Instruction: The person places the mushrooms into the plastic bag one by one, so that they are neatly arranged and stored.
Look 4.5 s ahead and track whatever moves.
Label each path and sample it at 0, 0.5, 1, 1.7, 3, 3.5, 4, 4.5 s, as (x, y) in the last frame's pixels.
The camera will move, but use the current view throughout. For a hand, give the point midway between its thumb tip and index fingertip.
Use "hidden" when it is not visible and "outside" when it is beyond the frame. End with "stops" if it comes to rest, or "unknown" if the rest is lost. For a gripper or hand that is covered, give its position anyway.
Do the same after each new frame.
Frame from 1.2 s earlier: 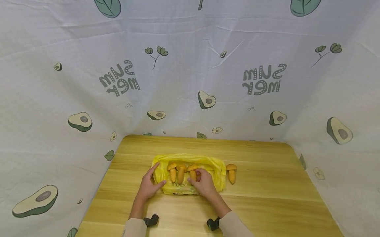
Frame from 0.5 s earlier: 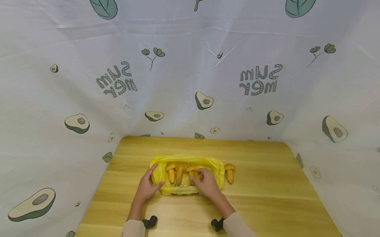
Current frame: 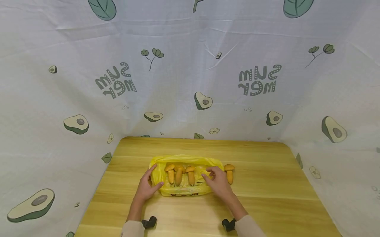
right hand: (210, 175) (219, 173) (228, 172) (235, 174) (237, 175) (240, 177) (241, 177) (242, 175)

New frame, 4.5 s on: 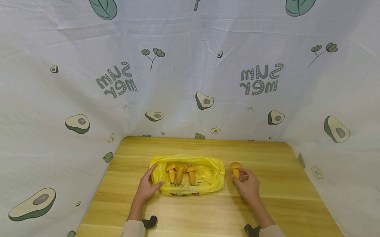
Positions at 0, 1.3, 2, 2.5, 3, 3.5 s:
orange mushroom: (236, 169) (229, 165) (216, 164) (207, 168) (205, 169) (203, 171)
right hand: (243, 175) (236, 171) (223, 170) (214, 173) (212, 174) (210, 175)

